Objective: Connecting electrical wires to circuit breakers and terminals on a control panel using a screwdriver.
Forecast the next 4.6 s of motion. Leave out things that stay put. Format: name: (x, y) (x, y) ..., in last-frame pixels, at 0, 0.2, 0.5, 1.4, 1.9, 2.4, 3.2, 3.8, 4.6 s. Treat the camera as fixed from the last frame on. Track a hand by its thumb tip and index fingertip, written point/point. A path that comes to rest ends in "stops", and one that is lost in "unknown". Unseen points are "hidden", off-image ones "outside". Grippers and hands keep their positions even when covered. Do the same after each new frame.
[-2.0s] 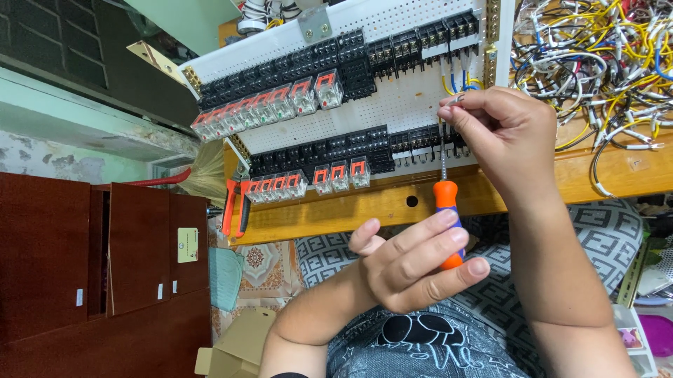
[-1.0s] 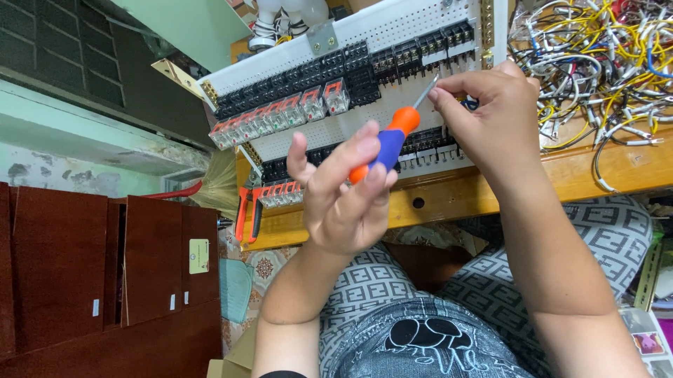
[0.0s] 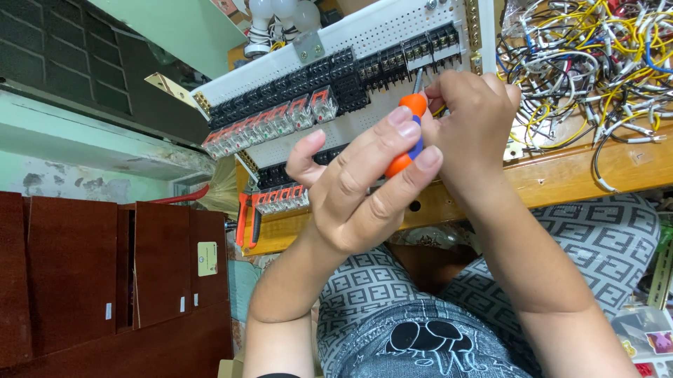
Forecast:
orange and blue screwdriver: (413, 109) (417, 116) (420, 106) (423, 94) (424, 87) (421, 92) (421, 91) (418, 90) (412, 90)
left hand: (407, 154)/(436, 156) (426, 163)/(453, 162) (448, 170)/(449, 125) (430, 112)/(456, 44) (428, 115)/(444, 40) (427, 115)/(443, 45) (422, 118)/(437, 46) (438, 108)/(447, 64) (442, 119)/(464, 67)
right hand: (422, 102)/(434, 106) (430, 100)/(434, 105) (423, 100)/(433, 111) (427, 90)/(432, 101) (426, 90)/(430, 102) (426, 84)/(428, 103) (431, 79)/(427, 98) (430, 102)/(436, 86) (445, 79)/(442, 82)

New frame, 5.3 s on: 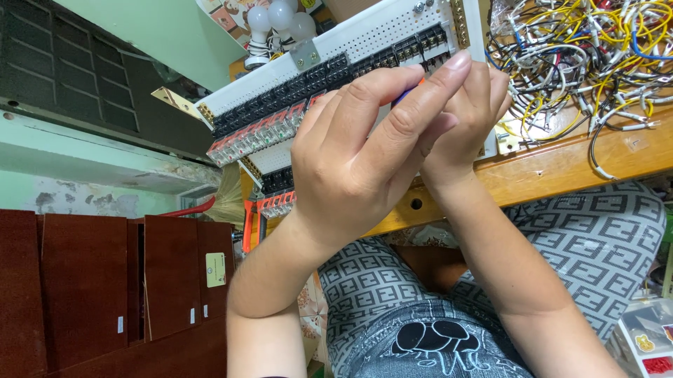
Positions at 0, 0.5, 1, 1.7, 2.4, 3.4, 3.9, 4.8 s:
orange and blue screwdriver: (414, 84) (418, 82) (409, 103) (409, 97) (409, 92) (429, 124) (370, 79) (410, 142)
left hand: (446, 112)/(452, 70) (442, 113)/(449, 69) (431, 123)/(455, 64) (404, 124)/(442, 73) (442, 123)/(450, 88) (442, 146)/(479, 98) (357, 151)/(401, 125) (425, 128)/(413, 101)
right hand: (443, 75)/(438, 94) (437, 75)/(434, 93) (442, 60)/(454, 51) (436, 69)/(433, 85) (445, 73)/(435, 91) (447, 60)/(447, 68) (410, 83)/(426, 81) (437, 102)/(437, 88)

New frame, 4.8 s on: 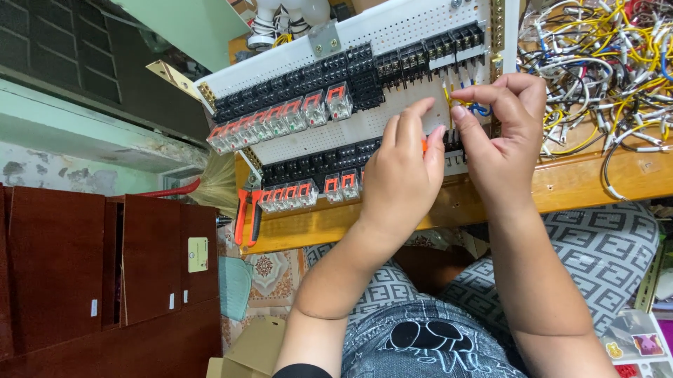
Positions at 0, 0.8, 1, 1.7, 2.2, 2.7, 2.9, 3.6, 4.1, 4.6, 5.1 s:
orange and blue screwdriver: (425, 146) (418, 135) (420, 134) (396, 213) (427, 184) (446, 200) (456, 205) (453, 205) (447, 197) (421, 130) (444, 123)
left hand: (442, 133)/(432, 103) (449, 109)/(444, 118) (449, 108)/(445, 114) (385, 217)/(362, 163) (427, 236)/(407, 229) (460, 257)/(471, 270) (498, 292)/(508, 280) (503, 255)/(479, 241) (457, 239)/(462, 236) (426, 178)/(422, 172) (475, 157)/(471, 142)
right hand: (458, 106)/(460, 92) (469, 106)/(472, 102) (466, 107)/(467, 99) (505, 118)/(505, 114) (459, 147)/(491, 118) (460, 149)/(494, 119) (461, 151)/(499, 119) (445, 160)/(456, 156) (442, 158)/(459, 139) (441, 156)/(466, 134) (446, 155)/(467, 133)

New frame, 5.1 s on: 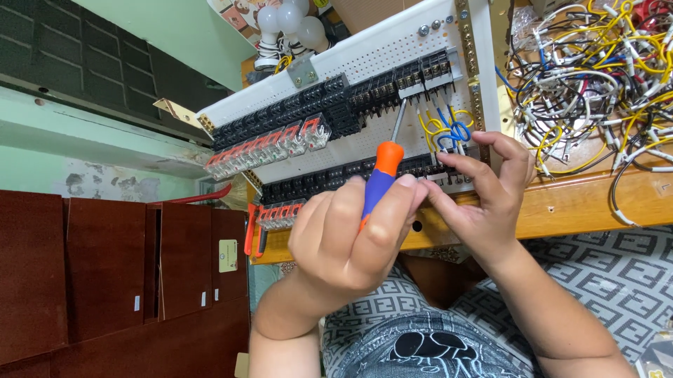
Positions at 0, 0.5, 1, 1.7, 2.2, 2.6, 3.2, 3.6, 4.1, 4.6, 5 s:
orange and blue screwdriver: (387, 162) (386, 152) (382, 154) (390, 234) (402, 221) (400, 225) (375, 244) (386, 236) stops
short black wire: hidden hidden hidden (576, 68) (586, 57) (522, 130) (411, 255) (409, 269) (394, 284) (396, 286) (393, 291)
left hand: (424, 192)/(406, 184) (415, 191)/(371, 153) (409, 179)/(412, 168) (378, 247)/(371, 244) (397, 237)/(387, 227) (399, 240)/(386, 223) (342, 304)/(363, 254) (387, 293)/(390, 279) (387, 285)/(387, 281) (393, 292)/(391, 290) (388, 299)/(382, 295)
right hand: (425, 177)/(443, 157) (425, 180)/(440, 160) (669, 148)/outside (573, 72)/(589, 60) (583, 53)/(595, 53) (643, 17)/(663, 29) (424, 265)/(427, 259) (426, 265)/(427, 259) (407, 294)/(393, 274) (408, 289)/(396, 277) (396, 298)/(397, 296)

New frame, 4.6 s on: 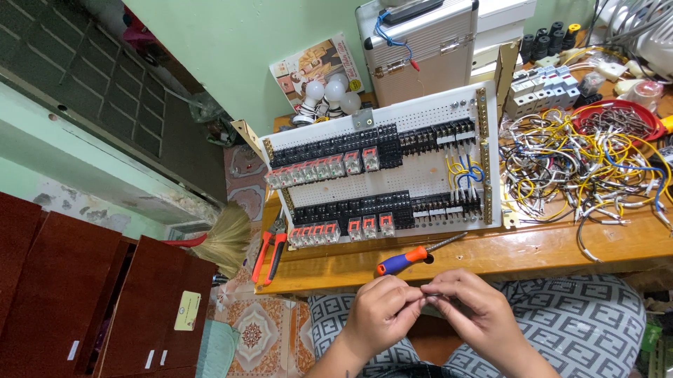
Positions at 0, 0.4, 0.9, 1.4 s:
short black wire: (426, 297) (421, 303) (416, 308) (411, 295)
left hand: (424, 300)/(423, 299) (416, 311)/(411, 307) (411, 299)/(412, 301) (402, 305)/(411, 289)
right hand: (435, 301)/(425, 290) (425, 309)/(423, 310) (419, 320)/(420, 313) (418, 302)/(416, 295)

